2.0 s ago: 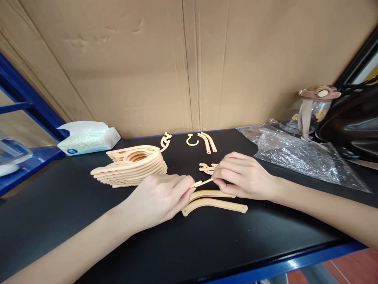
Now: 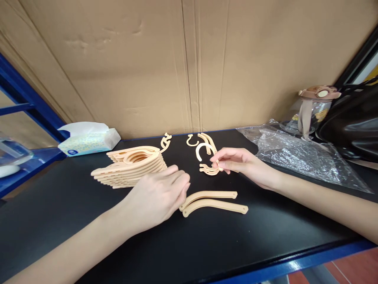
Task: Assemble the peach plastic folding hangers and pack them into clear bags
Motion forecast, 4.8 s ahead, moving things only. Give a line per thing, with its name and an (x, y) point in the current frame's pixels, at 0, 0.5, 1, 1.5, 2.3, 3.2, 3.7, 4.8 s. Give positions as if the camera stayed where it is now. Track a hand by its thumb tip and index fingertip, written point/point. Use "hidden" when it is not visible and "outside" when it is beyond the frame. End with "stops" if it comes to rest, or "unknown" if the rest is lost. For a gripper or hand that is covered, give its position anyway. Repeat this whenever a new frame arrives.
peach plastic hanger hook: (202, 154) (211, 150) (213, 159) (217, 168) (213, 164) (212, 164) (215, 162) (217, 162)
long peach hanger arm: (215, 204) (215, 204) (226, 209) (211, 214) (175, 214) (180, 193) (179, 191) (183, 190)
left hand: (184, 183)/(178, 195) (191, 210)/(182, 214) (195, 196)/(186, 198) (186, 169)/(190, 173) (189, 171)/(194, 169) (196, 198)/(207, 191) (196, 197)/(204, 196) (195, 193)/(209, 182)
right hand: (217, 166)/(212, 164) (217, 169)/(212, 158) (218, 158)/(213, 160) (216, 167)/(213, 172) (215, 168)/(211, 169) (214, 180)/(214, 178) (216, 173)/(212, 164) (215, 177)/(212, 178)

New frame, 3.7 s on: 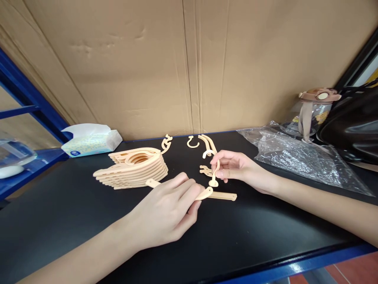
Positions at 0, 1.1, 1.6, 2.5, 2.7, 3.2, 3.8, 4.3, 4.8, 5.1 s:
peach plastic hanger hook: (215, 164) (217, 164) (217, 164) (217, 162) (217, 162) (211, 165) (201, 165) stops
long peach hanger arm: (180, 192) (184, 191) (183, 191) (183, 190) (182, 191) (179, 197) (170, 208) stops
long peach hanger arm: (217, 196) (217, 196) (217, 196) (217, 196) (217, 196) (217, 196) (204, 207) (215, 201) (212, 194) (213, 192)
left hand: (196, 199)/(204, 197) (195, 194)/(209, 183) (193, 196)/(212, 186) (193, 195)/(212, 182) (198, 195)/(208, 181) (202, 194)/(201, 198) (202, 187)/(194, 196) (199, 183)/(195, 188) (200, 184)/(202, 189) (201, 184)/(204, 185)
right hand: (216, 175)/(212, 167) (215, 179)/(212, 179) (215, 182)/(211, 181) (213, 180)/(211, 181) (212, 181)/(209, 182) (214, 192)/(199, 176) (212, 209)/(203, 205) (217, 193)/(204, 195) (212, 201)/(218, 194) (211, 198)/(218, 192)

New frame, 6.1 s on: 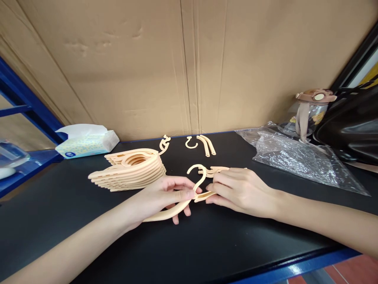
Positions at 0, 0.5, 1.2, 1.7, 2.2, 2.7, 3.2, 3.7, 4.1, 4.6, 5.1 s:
long peach hanger arm: (165, 215) (166, 213) (168, 213) (169, 214) (172, 211) (174, 211) (169, 211) (172, 206) stops
long peach hanger arm: (209, 194) (210, 193) (210, 196) (211, 199) (210, 199) (211, 200) (214, 199) (219, 191) (216, 183) (209, 172) (209, 170)
left hand: (200, 192)/(200, 199) (200, 191)/(202, 199) (202, 192)/(201, 202) (202, 194)/(205, 199) (200, 188)/(205, 196) (202, 190)/(203, 208) (200, 191)/(195, 215) (205, 203)/(192, 216) (204, 201)/(192, 213) (203, 204)/(188, 215) (203, 207)/(188, 216)
right hand: (209, 200)/(214, 192) (208, 199)/(216, 192) (207, 202)/(217, 195) (208, 203)/(218, 198) (207, 202)/(218, 199) (207, 203)/(219, 200) (207, 203)/(221, 200) (208, 202)/(218, 192) (209, 194)/(214, 182) (209, 193)/(214, 178) (210, 194)/(203, 185)

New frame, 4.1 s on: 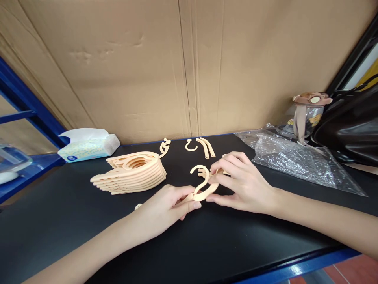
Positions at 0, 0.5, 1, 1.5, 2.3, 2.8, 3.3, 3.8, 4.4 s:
peach plastic hanger hook: (206, 174) (201, 173) (201, 173) (204, 173) (206, 186) (211, 191) (212, 192) (218, 191) (220, 191)
long peach hanger arm: (174, 206) (174, 207) (174, 208) (192, 213) (205, 211) (213, 210) (215, 210) (221, 208) (221, 204)
long peach hanger arm: (214, 185) (208, 174) (208, 172) (211, 170) (207, 177) (210, 184) (212, 186) (218, 186) (219, 184)
left hand: (203, 202)/(192, 214) (202, 205)/(188, 216) (203, 208)/(188, 217) (203, 222)/(208, 212) (201, 219)/(208, 208) (200, 215)/(207, 207) (196, 213)/(196, 214) (198, 212)/(198, 214) (201, 209)/(200, 210)
right hand: (208, 195)/(213, 184) (208, 194)/(212, 180) (209, 195)/(202, 187) (211, 183)/(214, 185) (221, 185)/(216, 185) (224, 185)/(215, 183) (225, 184)/(223, 187) (226, 175)/(228, 179) (227, 171)/(228, 173)

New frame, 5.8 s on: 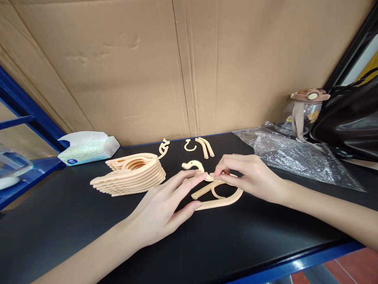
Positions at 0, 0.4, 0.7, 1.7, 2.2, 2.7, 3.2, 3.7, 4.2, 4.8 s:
notched peach hanger end piece: (201, 170) (202, 189) (194, 176) (191, 176) (189, 181) (189, 174) (190, 173) (189, 175) (188, 180) (189, 181)
left hand: (197, 199)/(207, 175) (192, 198)/(203, 177) (193, 197)/(202, 172) (193, 197)/(202, 179) (188, 190)/(198, 174) (189, 188)/(194, 165) (191, 191)/(193, 164) (192, 184)/(196, 168) (190, 181)/(193, 170) (191, 183)/(194, 171)
right hand: (218, 176)/(218, 179) (221, 183)/(216, 189) (219, 192)/(211, 201) (213, 201)/(201, 209) (209, 200)/(203, 198) (212, 184)/(208, 183) (213, 179)/(214, 184) (213, 190)/(205, 187) (211, 198)/(209, 198) (210, 200)/(210, 199)

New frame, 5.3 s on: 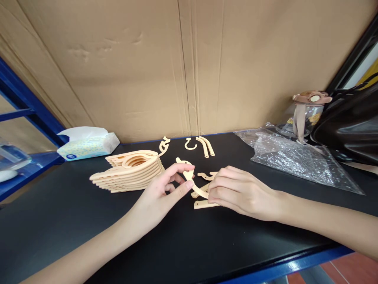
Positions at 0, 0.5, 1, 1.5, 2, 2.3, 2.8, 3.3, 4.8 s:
left hand: (193, 180)/(195, 170) (193, 181)/(195, 170) (194, 181)/(196, 170) (194, 181)/(195, 172) (194, 180)/(196, 170) (194, 181)/(196, 171) (196, 183)/(189, 186) stops
right hand: (212, 201)/(213, 201) (213, 199)/(212, 200) (214, 196)/(211, 198) (212, 201)/(207, 197) (213, 196)/(212, 194) (214, 198)/(207, 193) (215, 206)/(213, 206) (214, 205)/(216, 207) (215, 206)/(206, 203)

